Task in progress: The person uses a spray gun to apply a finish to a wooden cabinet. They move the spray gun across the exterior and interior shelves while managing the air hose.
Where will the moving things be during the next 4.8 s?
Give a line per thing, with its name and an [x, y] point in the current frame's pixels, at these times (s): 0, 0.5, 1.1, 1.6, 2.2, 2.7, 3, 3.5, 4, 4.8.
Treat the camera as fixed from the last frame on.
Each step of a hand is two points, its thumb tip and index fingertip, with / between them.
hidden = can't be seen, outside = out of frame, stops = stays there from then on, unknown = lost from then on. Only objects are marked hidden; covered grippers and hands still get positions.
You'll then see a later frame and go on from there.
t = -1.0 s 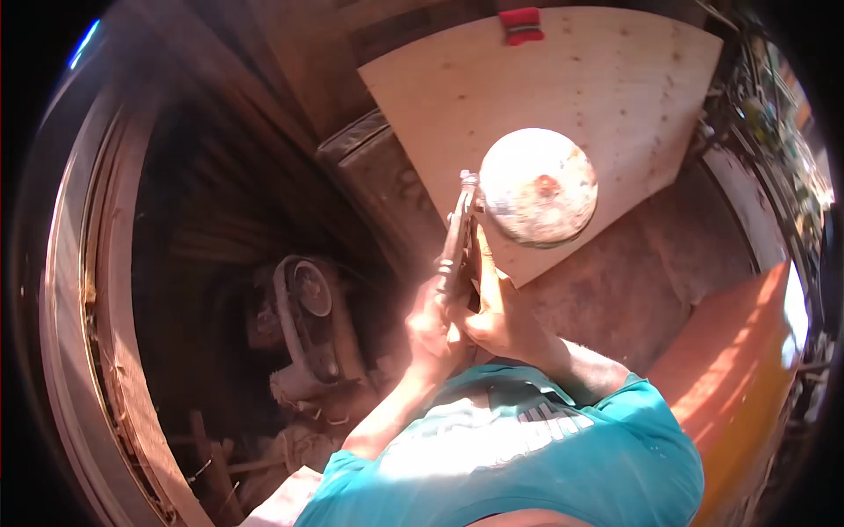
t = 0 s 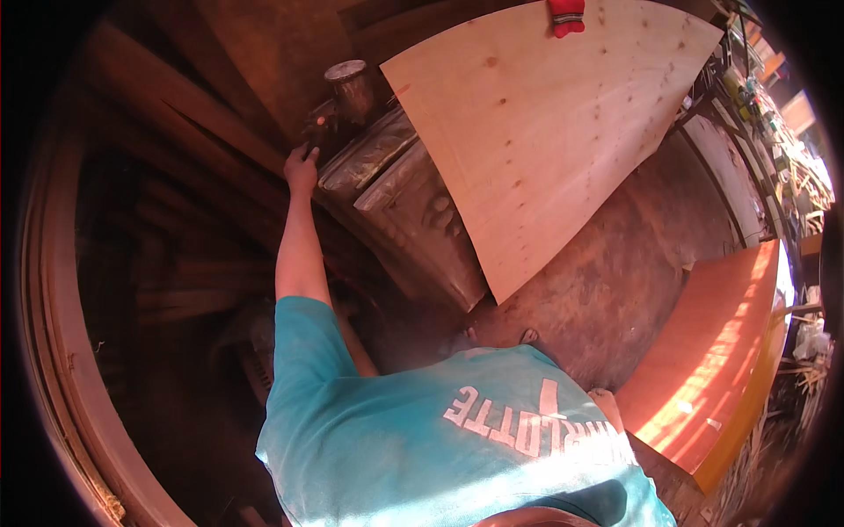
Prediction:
spray gun with metal cup: [338, 105] [347, 111] [338, 116] [322, 127] hidden hidden hidden hidden hidden hidden
left hand: [318, 149]/[311, 142] [324, 149]/[316, 144] [316, 153]/[312, 150] [310, 159]/[305, 160] [507, 326]/[506, 319] [572, 368]/[571, 363] [621, 382]/[617, 377] [616, 449]/[615, 445] [591, 447]/[594, 446] [586, 474]/[588, 474]
right hand: [590, 393]/[592, 390] [582, 371]/[584, 371] [581, 381]/[582, 380] [571, 385]/[568, 386] [557, 405]/[557, 409] [521, 467]/[516, 468] [508, 480]/[502, 480] [509, 476]/[502, 477] [499, 464]/[493, 459] [515, 446]/[510, 449]

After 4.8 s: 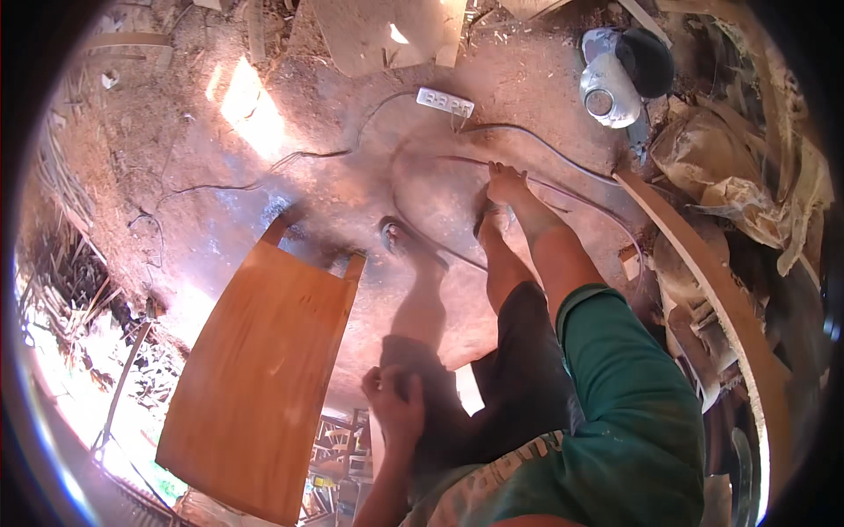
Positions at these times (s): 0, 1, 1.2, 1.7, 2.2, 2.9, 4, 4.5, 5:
black power cord with plug: [527, 134] [516, 119] [530, 116] [532, 114] [532, 114] [532, 114] hidden hidden hidden
left hand: [411, 379]/[398, 370] [436, 123]/[423, 118] [452, 116]/[443, 120] [459, 108]/[437, 98] [383, 266]/[372, 261] [459, 398]/[463, 392] [523, 430]/[534, 427] [424, 475]/[429, 467] [428, 477]/[431, 472]
right hand: [495, 185]/[494, 159] [455, 130]/[454, 131] [469, 131]/[472, 138] [484, 124]/[486, 131] [530, 173]/[541, 170] [562, 278]/[566, 264] [380, 454]/[379, 447] [354, 465]/[351, 459] [366, 475]/[365, 468]

